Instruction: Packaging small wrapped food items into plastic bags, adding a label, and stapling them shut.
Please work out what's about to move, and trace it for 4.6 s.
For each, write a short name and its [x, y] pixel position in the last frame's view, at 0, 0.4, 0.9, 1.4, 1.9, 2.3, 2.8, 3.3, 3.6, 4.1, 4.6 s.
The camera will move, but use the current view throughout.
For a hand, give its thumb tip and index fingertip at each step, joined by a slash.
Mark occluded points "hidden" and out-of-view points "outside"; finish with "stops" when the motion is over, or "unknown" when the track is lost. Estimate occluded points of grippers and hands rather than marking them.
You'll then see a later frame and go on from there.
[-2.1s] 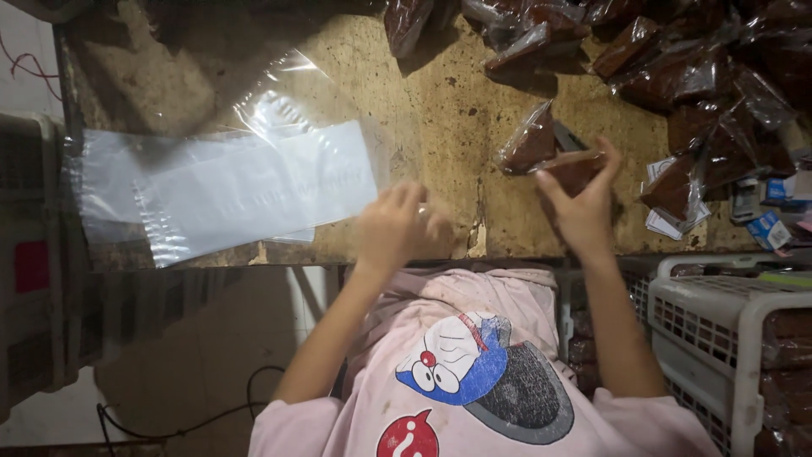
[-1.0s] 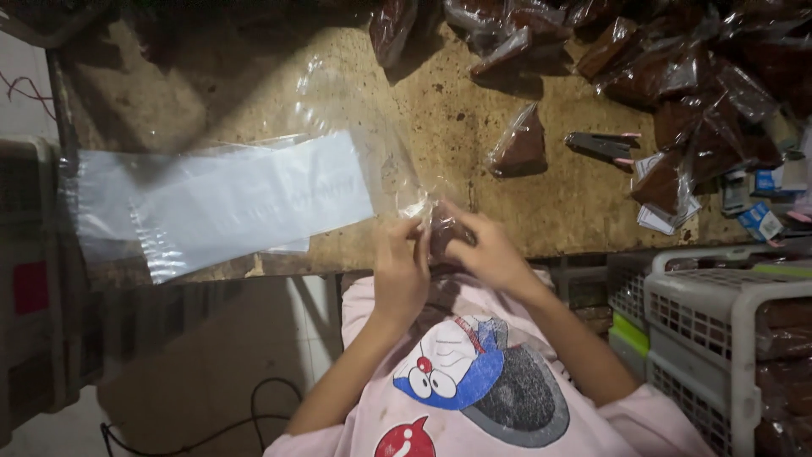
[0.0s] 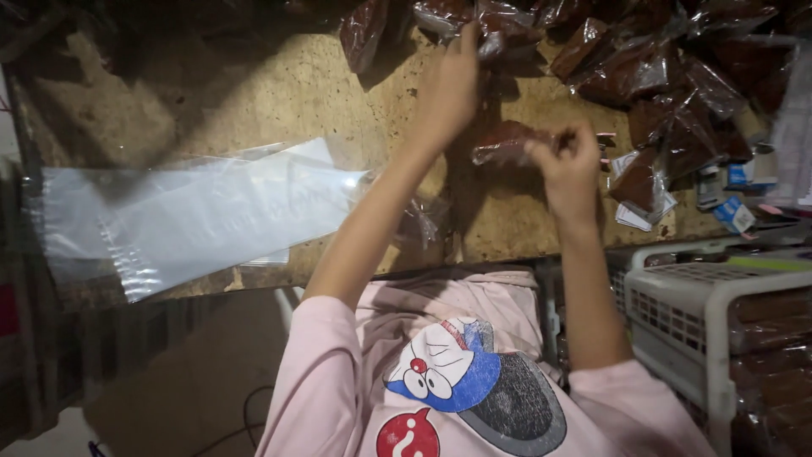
clear plastic bag: [374, 190] [374, 190] [360, 200] [355, 182] [369, 180] [371, 163] [390, 178] [397, 206] [390, 199] [369, 193] [371, 180]
wrapped brown cake wedge: [422, 218] [422, 218] [392, 209] [397, 196] [397, 200] [373, 175] [379, 161] [350, 190] [369, 174] [364, 190] [363, 170]
wrapped brown cake wedge: [507, 145] [511, 168] [505, 214] [472, 235] [445, 227] [407, 192] [412, 185] [402, 195] [396, 201] [384, 213] [385, 198]
wrapped brown cake wedge: [488, 44] [480, 130] [482, 223] hidden hidden hidden hidden hidden hidden hidden hidden
wrapped brown cake wedge: hidden hidden hidden hidden hidden [492, 48] [492, 48] [492, 48] [495, 43] [447, 201] [499, 199]
left hand: [483, 70]/[474, 32] [469, 133]/[461, 103] [448, 234]/[454, 227] [449, 232]/[424, 180] [436, 250]/[422, 188] [385, 208]/[400, 190] [426, 192]/[413, 152] [409, 157]/[368, 119] [379, 168]/[378, 167] [422, 203]/[412, 176] [397, 257]/[402, 234]
right hand: [525, 149]/[541, 140] [506, 192]/[521, 156] [486, 205]/[509, 175] [457, 254]/[458, 213] [460, 234]/[450, 209] [437, 227]/[434, 222] [435, 233]/[425, 213] [431, 119]/[428, 65] [499, 71]/[481, 35] [439, 210]/[472, 140] [491, 226]/[505, 179]

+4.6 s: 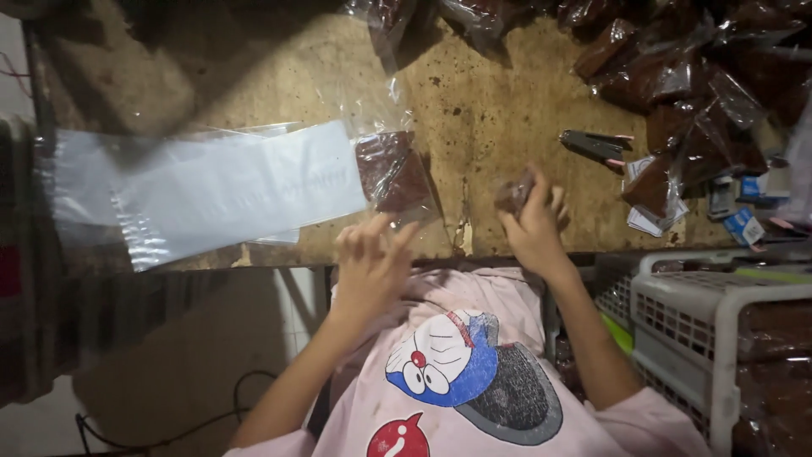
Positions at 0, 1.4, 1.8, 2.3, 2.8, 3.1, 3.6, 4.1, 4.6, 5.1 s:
clear plastic bag: [391, 165] [411, 187] [411, 187] [393, 169] [402, 167] [399, 171] [410, 137] [439, 186] [450, 185] [454, 187]
wrapped brown cake wedge: [383, 155] [392, 165] [392, 165] [376, 156] [379, 146] [375, 146] [389, 80] [386, 142] [407, 149] [393, 143]
wrapped brown cake wedge: [402, 185] [414, 191] [414, 191] [402, 174] [405, 167] [400, 168] [405, 111] [417, 160] [432, 168] hidden
wrapped brown cake wedge: [515, 196] hidden hidden hidden hidden hidden [426, 171] [465, 202] [469, 197] [478, 195]
wrapped brown cake wedge: [390, 23] [403, 14] [382, 63] [522, 210] [492, 232] [461, 218] [473, 217] [486, 216] [505, 222] hidden
wrapped brown cake wedge: [485, 19] [478, 17] [473, 75] [522, 196] [506, 227] hidden hidden hidden hidden hidden
wrapped brown cake wedge: hidden hidden [505, 55] [498, 72] stops
left hand: [409, 245]/[416, 222] [427, 28]/outside [390, 61]/[365, 36] [459, 235]/[444, 182] [481, 247]/[467, 195] [460, 236]/[471, 206] [403, 198]/[409, 197] [442, 199]/[423, 186] [400, 103]/[379, 114] [494, 199]/[464, 153]
right hand: [503, 223]/[521, 177] outside/[494, 10] [459, 78]/[466, 68] [513, 235]/[525, 194] [474, 247]/[513, 204] [473, 237]/[475, 201] [469, 238]/[466, 226] [555, 242]/[546, 259] [533, 222]/[520, 225] [524, 219]/[500, 225]

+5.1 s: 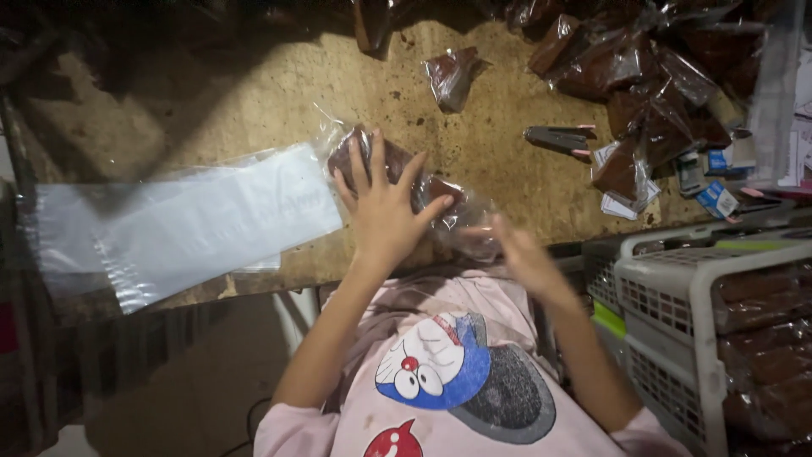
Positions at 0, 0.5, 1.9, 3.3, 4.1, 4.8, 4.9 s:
clear plastic bag: [419, 190] [416, 194] [411, 193] [412, 190] [409, 201] [373, 177] [364, 174]
white printed paper label: hidden hidden hidden [495, 213] [451, 214] [384, 187] [380, 178]
wrapped brown cake wedge: [355, 155] [348, 153] [343, 159] [357, 164] [355, 178] [308, 130] [302, 129]
wrapped brown cake wedge: [438, 197] [433, 195] [426, 199] [419, 194] hidden hidden hidden
wrapped brown cake wedge: [619, 173] [631, 123] [480, 66] [480, 66] [480, 66] [485, 65] [490, 58]
left hand: [457, 198]/[423, 157] [449, 197]/[421, 156] [438, 203]/[413, 160] [374, 171]/[336, 142] [524, 268]/[529, 254] [390, 167]/[378, 143] [396, 151]/[369, 113]
right hand: [490, 214]/[471, 222] [628, 138]/[646, 114] [635, 167]/[649, 161] [520, 215]/[529, 205] [489, 232]/[494, 226] [463, 84]/[492, 49] [459, 84]/[484, 54]

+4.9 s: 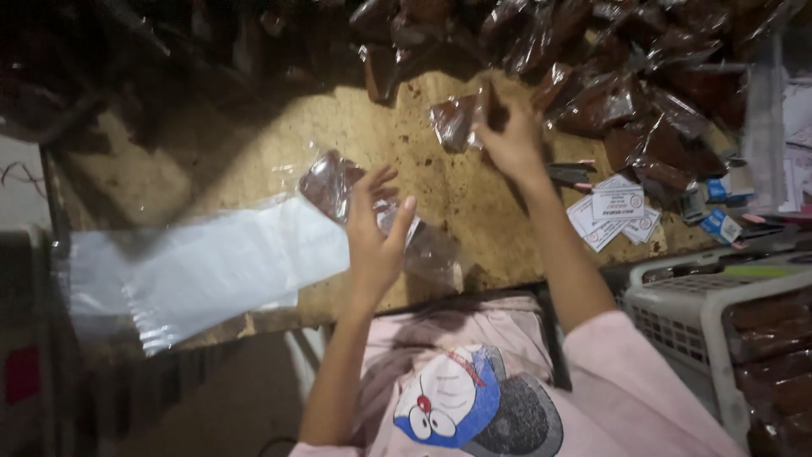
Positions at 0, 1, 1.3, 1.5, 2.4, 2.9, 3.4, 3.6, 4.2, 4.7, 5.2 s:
clear plastic bag: [381, 218] [375, 221] [375, 221] [375, 221] [395, 226] [403, 221] [420, 228] [438, 241] [544, 286] [552, 280] [554, 264]
white printed paper label: [396, 221] [386, 226] [386, 226] [386, 226] [402, 229] [411, 221] [423, 229] [432, 237] hidden hidden hidden
wrapped brown cake wedge: [325, 180] [326, 185] [326, 185] [326, 185] [338, 190] [345, 193] [371, 194] [377, 207] hidden hidden hidden
wrapped brown cake wedge: hidden [353, 201] [353, 201] [353, 201] [364, 207] [370, 206] [390, 210] [396, 219] hidden hidden hidden
wrapped brown cake wedge: [492, 109] [428, 241] [429, 249] [465, 230] [453, 255] [459, 244] hidden hidden hidden hidden hidden
wrapped brown cake wedge: [552, 88] [466, 173] [515, 209] [494, 241] [483, 267] [486, 261] hidden hidden hidden hidden hidden
left hand: [410, 197]/[384, 163] [427, 256]/[400, 212] [444, 265]/[423, 232] [463, 259]/[447, 223] [462, 279]/[458, 279] [477, 274]/[472, 271] [493, 289]/[489, 252] [514, 298]/[503, 255] [528, 330]/[540, 265] [540, 290]/[522, 285] [550, 288]/[537, 279]
right hand: [464, 132]/[486, 104] [460, 201]/[473, 162] [499, 205]/[508, 206] [510, 221]/[507, 184] [466, 273]/[463, 258] [480, 267]/[469, 260] [488, 274]/[475, 276] [534, 246]/[500, 244] [592, 312]/[664, 246] [592, 278]/[581, 281] [589, 281]/[621, 244]

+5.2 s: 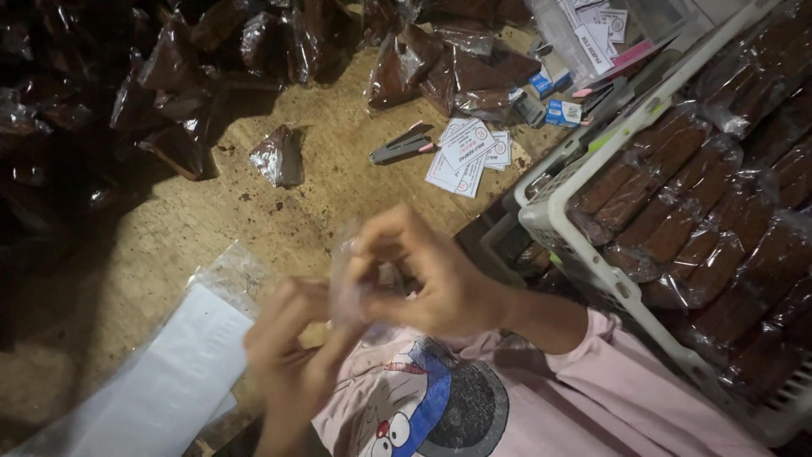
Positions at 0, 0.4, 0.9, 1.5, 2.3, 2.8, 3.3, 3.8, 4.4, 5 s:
clear plastic bag: [355, 286] [367, 283] [351, 283] [358, 292] [335, 300] [337, 302] [327, 284] [379, 313] [400, 327] [405, 322]
small grey and pink stapler: [403, 147] [403, 147] [403, 147] [388, 150] [426, 280] [454, 259] [373, 219] stops
left hand: [364, 309]/[350, 307] [383, 308]/[359, 291] [355, 306]/[360, 324] [392, 314]/[368, 306] [399, 306]/[380, 310] [433, 316]/[409, 294] [386, 295]/[283, 266] [389, 327]/[352, 286] [413, 328]/[422, 301] [415, 323]/[421, 303]
right hand: [361, 303]/[363, 257] [376, 310]/[368, 290] [365, 315]/[368, 320] [389, 164]/[383, 137] [402, 276]/[397, 285] [453, 229]/[429, 261] [374, 210]/[389, 181] [407, 314]/[363, 265] [438, 380]/[406, 294] [432, 368]/[406, 299]

